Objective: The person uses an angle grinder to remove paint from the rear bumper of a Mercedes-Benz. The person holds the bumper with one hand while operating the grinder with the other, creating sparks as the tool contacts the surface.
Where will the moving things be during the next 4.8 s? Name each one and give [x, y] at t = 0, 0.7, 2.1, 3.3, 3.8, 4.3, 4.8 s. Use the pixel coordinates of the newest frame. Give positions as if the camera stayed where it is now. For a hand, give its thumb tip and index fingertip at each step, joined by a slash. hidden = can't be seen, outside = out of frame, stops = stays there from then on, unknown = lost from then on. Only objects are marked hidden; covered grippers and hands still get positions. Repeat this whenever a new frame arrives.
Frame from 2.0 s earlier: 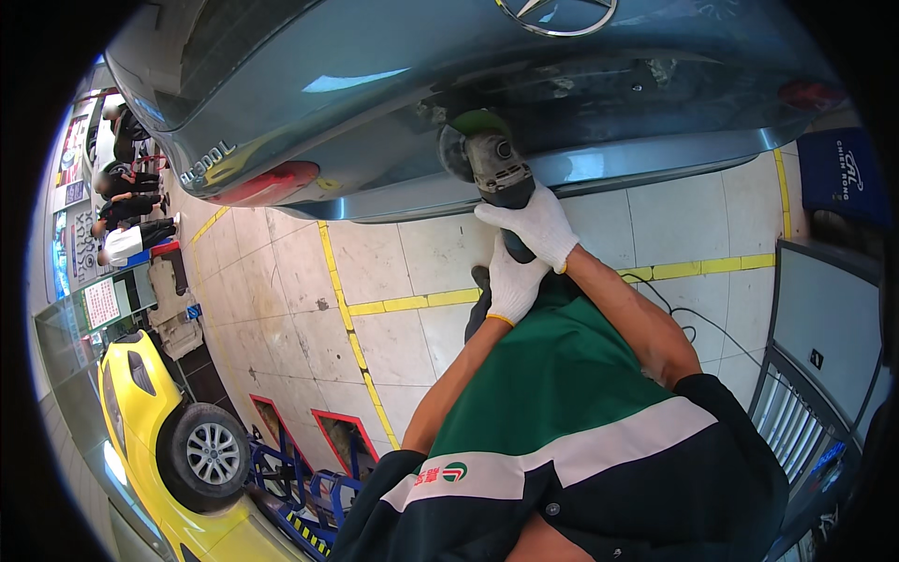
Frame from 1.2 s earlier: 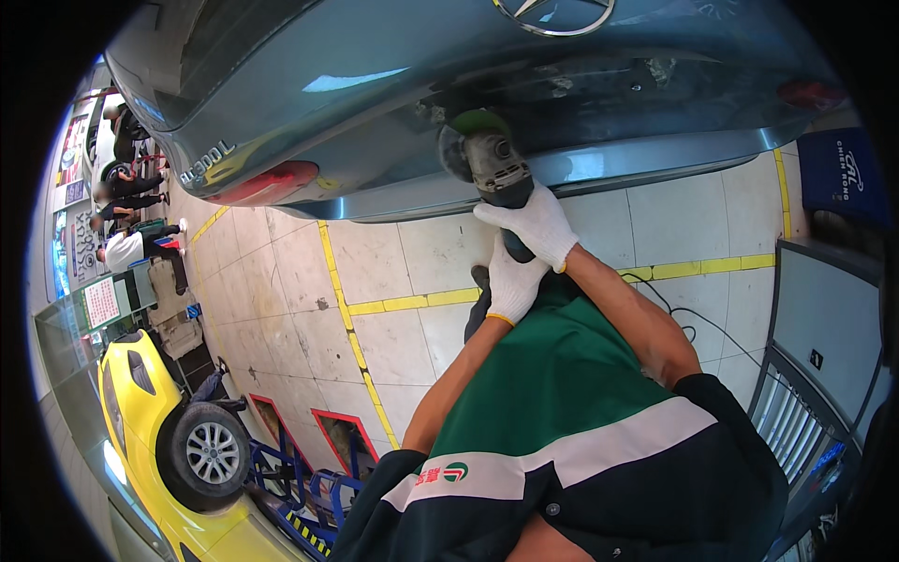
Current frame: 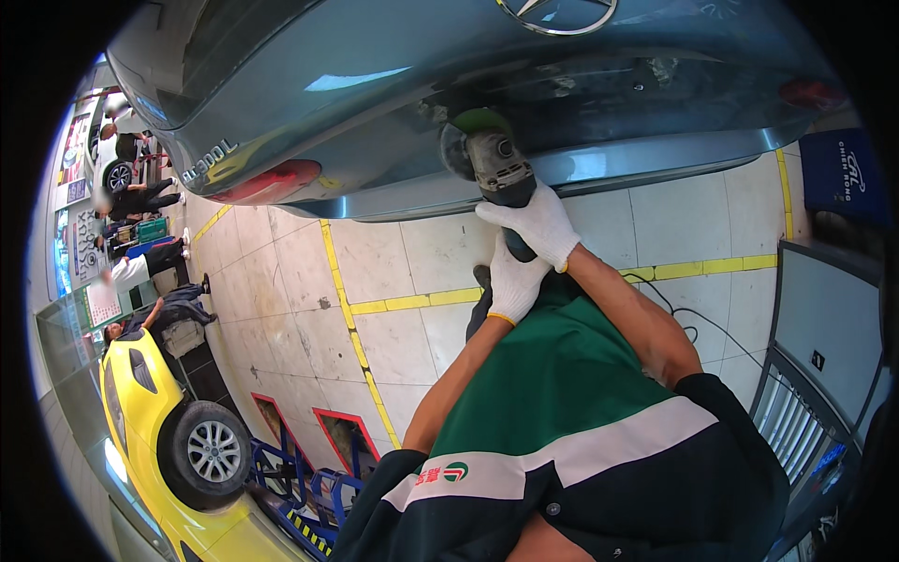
angle grinder with green disc: [500, 169] [496, 170] [499, 170] [476, 201] [524, 200] [527, 191] [528, 173]
left hand: [554, 248]/[520, 225] [551, 249]/[518, 222] [554, 249]/[518, 223] [475, 285]/[463, 236] [564, 282]/[556, 238] [612, 256]/[598, 223] [626, 241]/[613, 206]
right hand: [482, 211]/[500, 184] [481, 212]/[500, 185] [482, 213]/[500, 184] [434, 232]/[464, 205] [495, 241]/[537, 204] [531, 246]/[548, 188] [541, 223]/[555, 177]

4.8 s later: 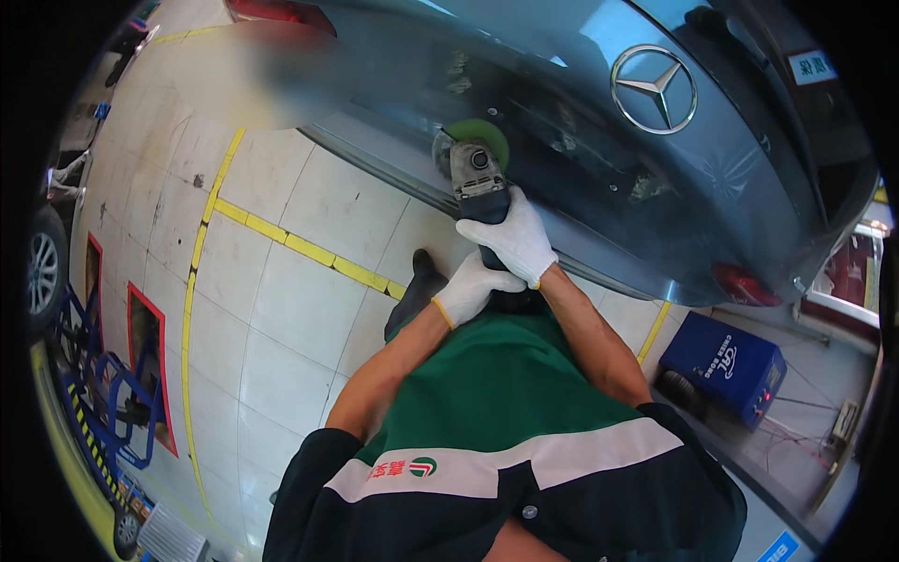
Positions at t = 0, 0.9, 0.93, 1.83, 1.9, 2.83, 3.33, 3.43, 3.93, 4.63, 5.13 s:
left hand: [519, 285]/[523, 253] [527, 266]/[526, 238] stops

